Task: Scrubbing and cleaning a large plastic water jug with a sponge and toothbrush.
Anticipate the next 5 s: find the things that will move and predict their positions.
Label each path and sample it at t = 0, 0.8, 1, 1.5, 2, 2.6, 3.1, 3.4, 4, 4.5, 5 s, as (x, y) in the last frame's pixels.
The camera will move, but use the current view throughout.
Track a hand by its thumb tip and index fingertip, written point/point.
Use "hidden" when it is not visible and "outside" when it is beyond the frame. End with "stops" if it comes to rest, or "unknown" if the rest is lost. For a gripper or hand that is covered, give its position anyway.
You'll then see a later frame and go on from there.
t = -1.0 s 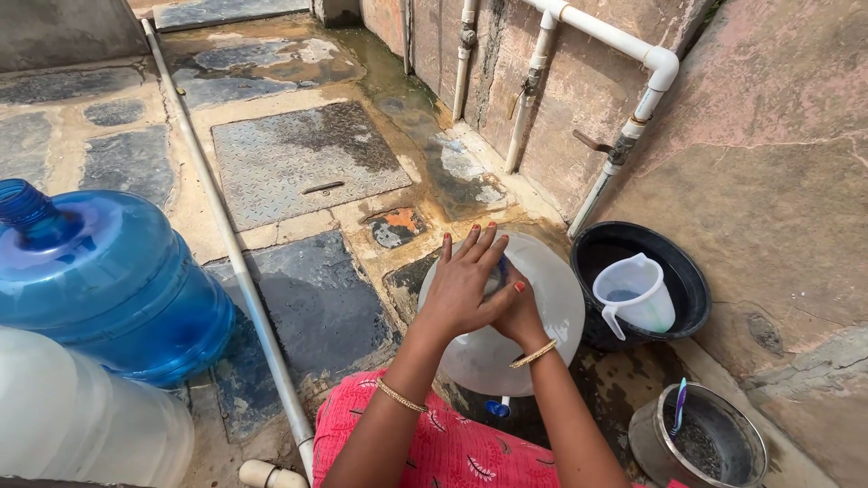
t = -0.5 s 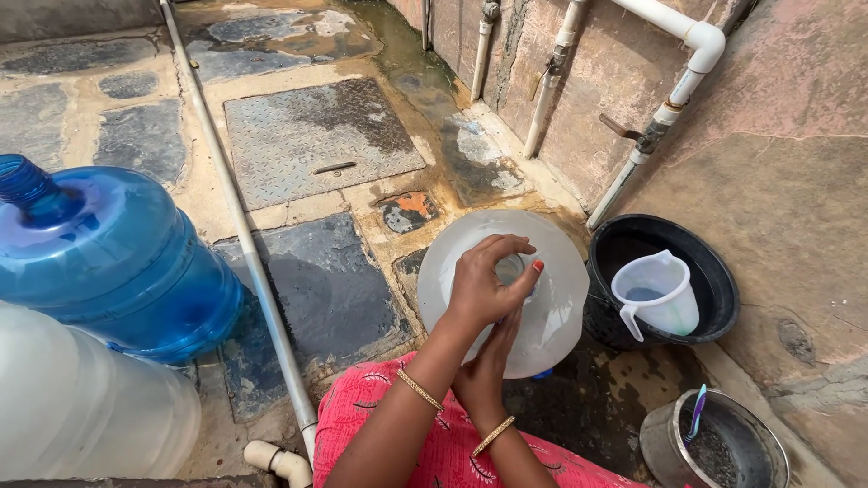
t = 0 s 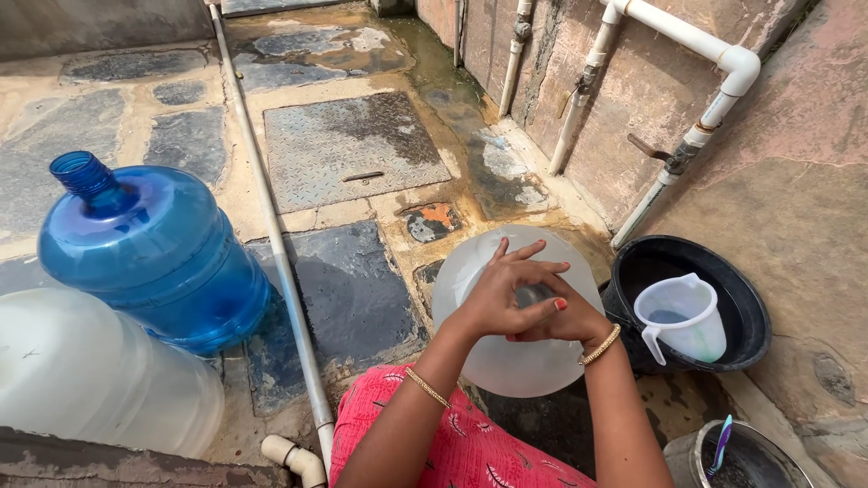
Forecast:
clear plastic water jug with blue tap: (518, 312) (530, 318) (531, 321) (533, 330) (534, 333) (529, 335) (515, 321) (507, 311) (504, 310) (528, 306) (532, 306)
blue scrubbing sponge: hidden (550, 304) hidden hidden hidden hidden hidden hidden (560, 262) (443, 300) (575, 383)
left hand: (558, 306)/(562, 290) (546, 270)/(553, 273) (549, 285)/(553, 280) (573, 322)/(565, 293) (573, 316)/(582, 287) (570, 330)/(567, 299) (554, 293)/(559, 264) (548, 276)/(546, 262) (544, 280)/(538, 279) (545, 275)/(534, 275) (554, 286)/(544, 278)
right hand: (517, 337)/(514, 278) (489, 318)/(546, 275) (512, 317)/(516, 266) (518, 310)/(537, 275) (536, 319)/(543, 286) (533, 344)/(539, 293) (491, 308)/(523, 269) (494, 314)/(522, 273) (542, 304)/(545, 272) (446, 349)/(450, 313) (570, 381)/(564, 368)

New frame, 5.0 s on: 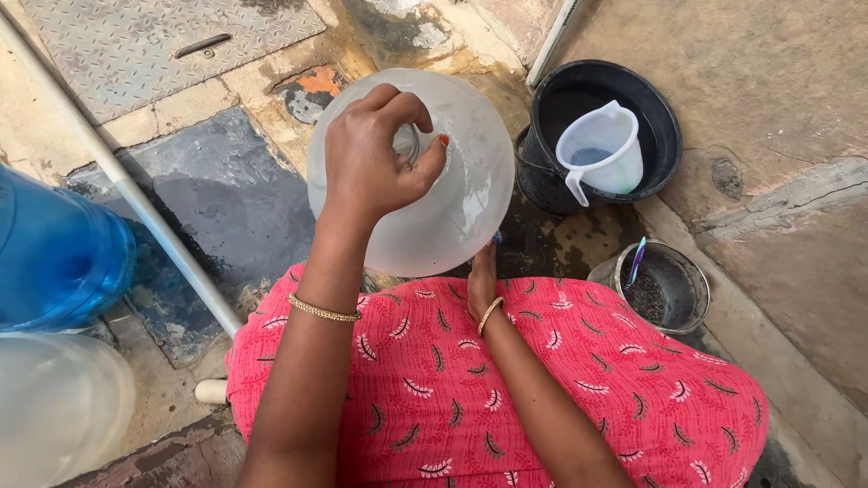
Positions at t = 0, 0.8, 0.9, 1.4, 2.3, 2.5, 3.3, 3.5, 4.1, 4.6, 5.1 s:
clear plastic water jug with blue tap: (412, 176) (393, 195) (399, 198) (412, 197) (403, 196) (406, 194) (415, 204) (406, 198) (404, 204) (395, 205) (397, 198)
blue scrubbing sponge: (495, 239) (451, 267) (472, 253) (460, 214) (518, 241) (504, 241) (413, 242) (452, 253) (404, 253) (466, 218) (510, 251)
left hand: (434, 143)/(419, 136) (334, 167)/(334, 162) (342, 171)/(341, 166) (285, 157)/(277, 149) (257, 158)/(253, 150) (261, 154)/(255, 144) (273, 148)/(265, 147) (270, 144)/(261, 143) (282, 152)/(277, 149) (285, 152)/(277, 148) (261, 150)/(257, 147)
right hand: (489, 239)/(483, 226) (487, 248)/(460, 250) (513, 245)/(483, 240) (443, 271)/(454, 221) (502, 247)/(513, 233) (521, 247)/(503, 244) (407, 273)/(399, 248) (442, 271)/(441, 251) (410, 276)/(384, 260) (459, 244)/(456, 224) (500, 251)/(509, 242)

